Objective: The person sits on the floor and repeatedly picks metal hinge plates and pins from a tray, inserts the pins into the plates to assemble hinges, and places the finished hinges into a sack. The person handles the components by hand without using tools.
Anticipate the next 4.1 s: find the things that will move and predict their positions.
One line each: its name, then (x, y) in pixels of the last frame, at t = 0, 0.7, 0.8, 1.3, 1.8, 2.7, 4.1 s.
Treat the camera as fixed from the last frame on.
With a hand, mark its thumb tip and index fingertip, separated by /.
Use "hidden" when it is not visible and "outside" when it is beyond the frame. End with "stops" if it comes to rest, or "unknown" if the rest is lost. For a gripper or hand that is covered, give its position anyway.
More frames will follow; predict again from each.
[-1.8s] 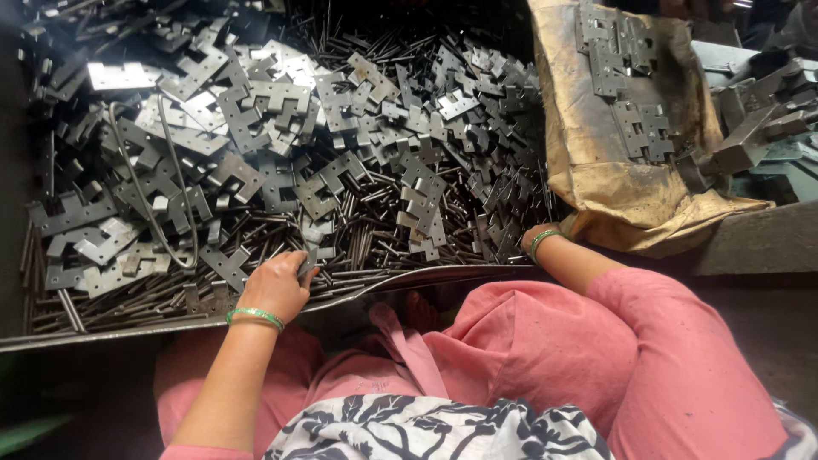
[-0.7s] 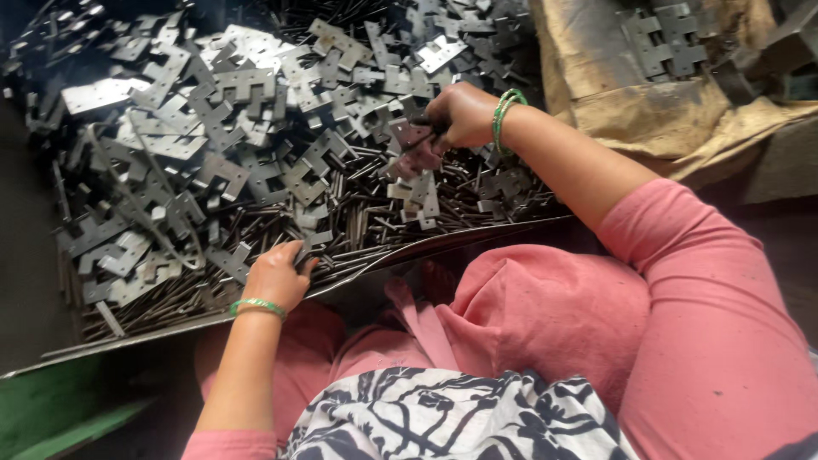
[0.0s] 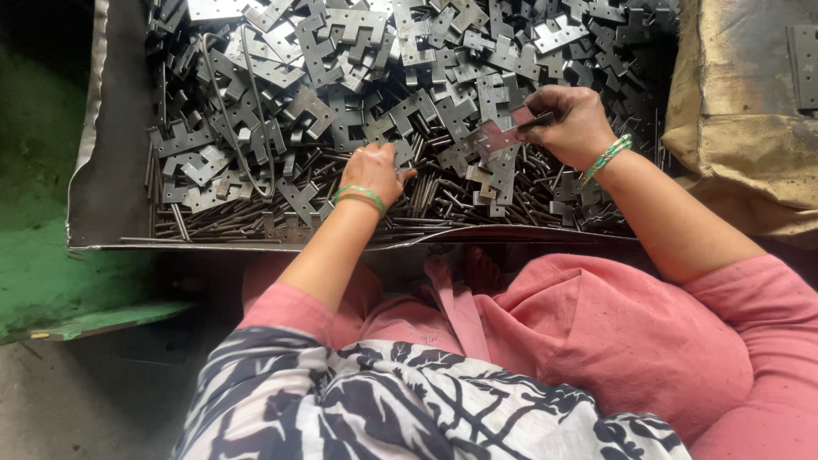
notched steel hinge plate: (501, 133) (472, 162) (459, 175) (776, 91) hidden hidden hidden
shiny steel hinge plate: (400, 153) (403, 187) (436, 195) (774, 96) hidden hidden hidden
steel hinge pin: (387, 223) (421, 185) (442, 178) hidden hidden hidden hidden
shiny steel hinge plate: hidden hidden hidden hidden hidden (348, 179) (479, 137)
left hand: (410, 177)/(391, 162) (398, 155)/(415, 148) (410, 160)/(442, 156) (383, 227)/(384, 197) (400, 236)/(399, 225) (313, 186)/(304, 170) (354, 151)/(361, 142)
right hand: (521, 136)/(520, 116) (483, 158)/(482, 101) (467, 185)/(454, 126) (730, 62)/(737, 33) (516, 147)/(502, 114) (470, 184)/(451, 172) (479, 138)/(480, 108)

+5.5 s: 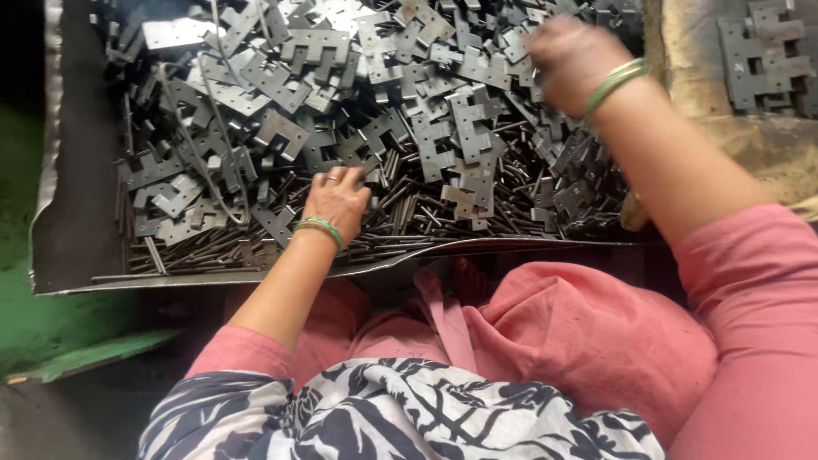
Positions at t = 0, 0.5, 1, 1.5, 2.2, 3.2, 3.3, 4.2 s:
grey steel hinge plate: hidden (261, 131) (356, 169) (386, 172) hidden hidden hidden hidden
notched steel hinge plate: (474, 124) (462, 109) (494, 94) (398, 163) (666, 20) (629, 23) (628, 25) hidden
dark hinge plate with pin: hidden hidden hidden hidden hidden (297, 232) (282, 243) (359, 220)
left hand: (362, 214)/(361, 200) (303, 151)/(309, 143) (359, 189)/(352, 179) (360, 145)/(389, 141) (333, 227)/(322, 212) (301, 247)/(302, 202) (285, 255)/(277, 209) (356, 233)/(350, 223)
right hand: (557, 74)/(544, 54) (453, 125)/(459, 75) (508, 85)/(504, 53) (414, 180)/(377, 139) (684, 46)/outside (647, 81)/(650, 26) (649, 81)/(652, 25) (691, 8)/outside

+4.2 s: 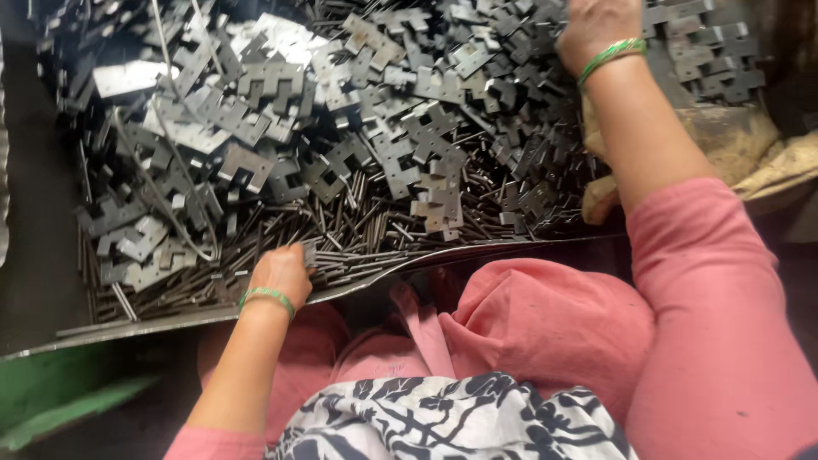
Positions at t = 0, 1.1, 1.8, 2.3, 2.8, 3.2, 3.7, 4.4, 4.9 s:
dark hinge plate with pin: (307, 256) (301, 219) (313, 221) (425, 104) hidden hidden hidden hidden hidden
dark steel hinge plate: hidden (384, 165) (285, 198) (414, 89) hidden hidden hidden hidden hidden
tarnished steel hinge plate: hidden hidden hidden (378, 235) (378, 235) (378, 235) (354, 240) (382, 197) (351, 194)
steel hinge plate with pin: hidden hidden hidden hidden hidden hidden hidden (258, 228) (211, 259)
left hand: (306, 269)/(298, 260) (322, 240)/(309, 229) (289, 237)/(293, 213) (253, 327)/(215, 311) (264, 321)/(228, 316) (293, 271)/(289, 264) (263, 232)/(249, 219) (240, 238)/(240, 232) (209, 233)/(210, 219)
right hand: (577, 22)/(577, 9) (414, 167)/(391, 156) (327, 209)/(294, 179) (441, 117)/(425, 96) (619, 85)/(616, 61) (392, 217)/(359, 212) (383, 243)/(344, 234) (385, 179)/(373, 166) (356, 200)/(340, 159)

